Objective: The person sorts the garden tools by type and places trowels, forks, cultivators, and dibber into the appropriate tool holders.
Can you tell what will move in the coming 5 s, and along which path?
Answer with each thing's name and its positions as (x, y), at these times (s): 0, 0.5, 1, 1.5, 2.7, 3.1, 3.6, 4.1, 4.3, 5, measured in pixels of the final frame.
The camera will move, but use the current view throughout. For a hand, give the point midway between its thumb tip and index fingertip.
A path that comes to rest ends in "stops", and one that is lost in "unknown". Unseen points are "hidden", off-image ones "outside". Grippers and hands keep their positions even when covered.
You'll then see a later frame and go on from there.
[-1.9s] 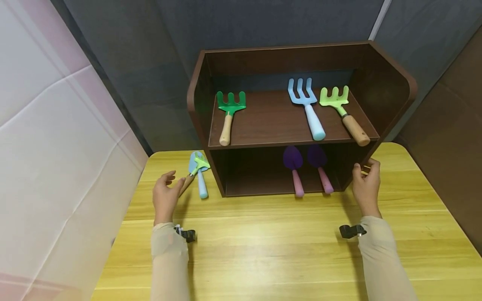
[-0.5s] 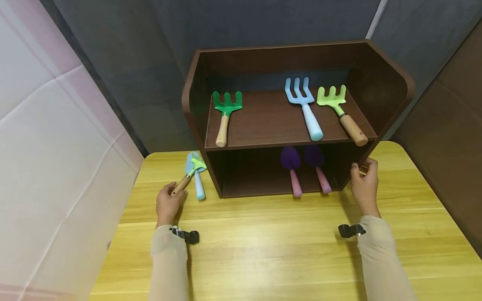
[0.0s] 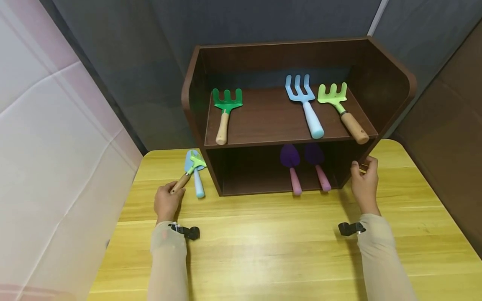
light green hand rake with wooden handle: (189, 171) (189, 172) (189, 173) (189, 173) (184, 168) (181, 161) (176, 151) (166, 136) (163, 130) (154, 112)
left hand: (171, 184) (171, 184) (169, 184) (170, 182) (168, 176) (164, 170) (157, 161) (148, 147) (146, 141) (134, 127)

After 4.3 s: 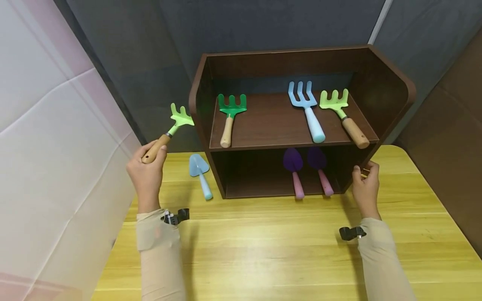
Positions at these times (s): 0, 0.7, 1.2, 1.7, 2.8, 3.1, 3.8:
light green hand rake with wooden handle: (170, 133) (162, 116) (161, 99) (163, 77) (201, 84) (214, 92) (233, 112)
left hand: (153, 143) (144, 129) (142, 113) (143, 93) (180, 100) (193, 107) (213, 125)

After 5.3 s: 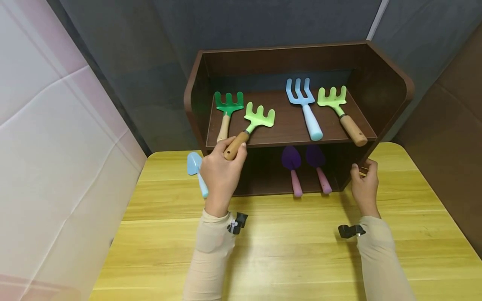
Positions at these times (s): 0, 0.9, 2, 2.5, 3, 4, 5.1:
light green hand rake with wooden handle: (249, 130) (252, 130) (253, 130) (254, 129) (255, 129) (258, 122) (260, 116)
left hand: (229, 141) (234, 144) (235, 151) (240, 151) (241, 149) (247, 143) (252, 136)

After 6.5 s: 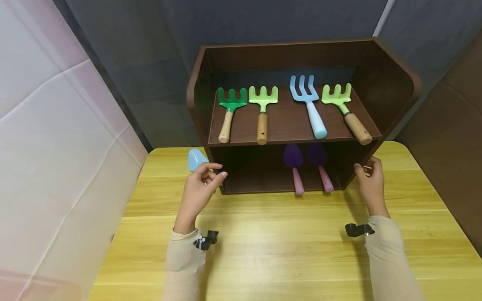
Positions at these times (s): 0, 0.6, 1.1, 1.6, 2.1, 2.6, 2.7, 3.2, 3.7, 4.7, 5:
light blue trowel: (197, 165) (197, 165) (197, 165) (197, 165) (199, 170) (200, 170) (200, 170) (200, 170) (200, 170) (188, 167) (182, 159)
left hand: (215, 171) (190, 170) (193, 172) (194, 175) (195, 177) (196, 177) (196, 178) (194, 179) (192, 179) (178, 174) (170, 168)

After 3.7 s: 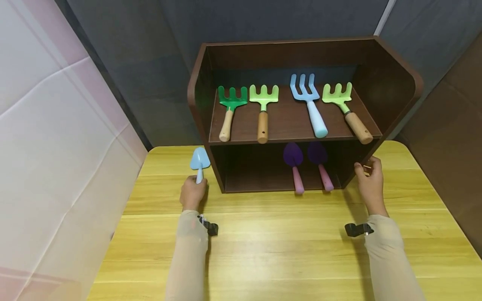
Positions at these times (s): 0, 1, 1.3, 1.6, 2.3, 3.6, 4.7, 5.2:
light blue trowel: (200, 169) (189, 166) (182, 158) (178, 151) (173, 140) (180, 134) (226, 168) (236, 183)
left hand: (192, 177) (178, 173) (171, 167) (166, 161) (160, 155) (160, 155) (204, 187) (213, 199)

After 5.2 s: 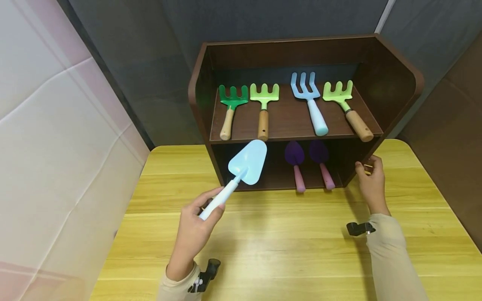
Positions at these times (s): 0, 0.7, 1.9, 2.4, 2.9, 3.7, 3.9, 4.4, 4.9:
light blue trowel: (237, 180) (238, 183) (238, 175) (242, 174) (240, 174) (241, 173) stops
left hand: (215, 197) (217, 198) (222, 186) (227, 184) (226, 183) (229, 181) (229, 180) (232, 181) (233, 184)

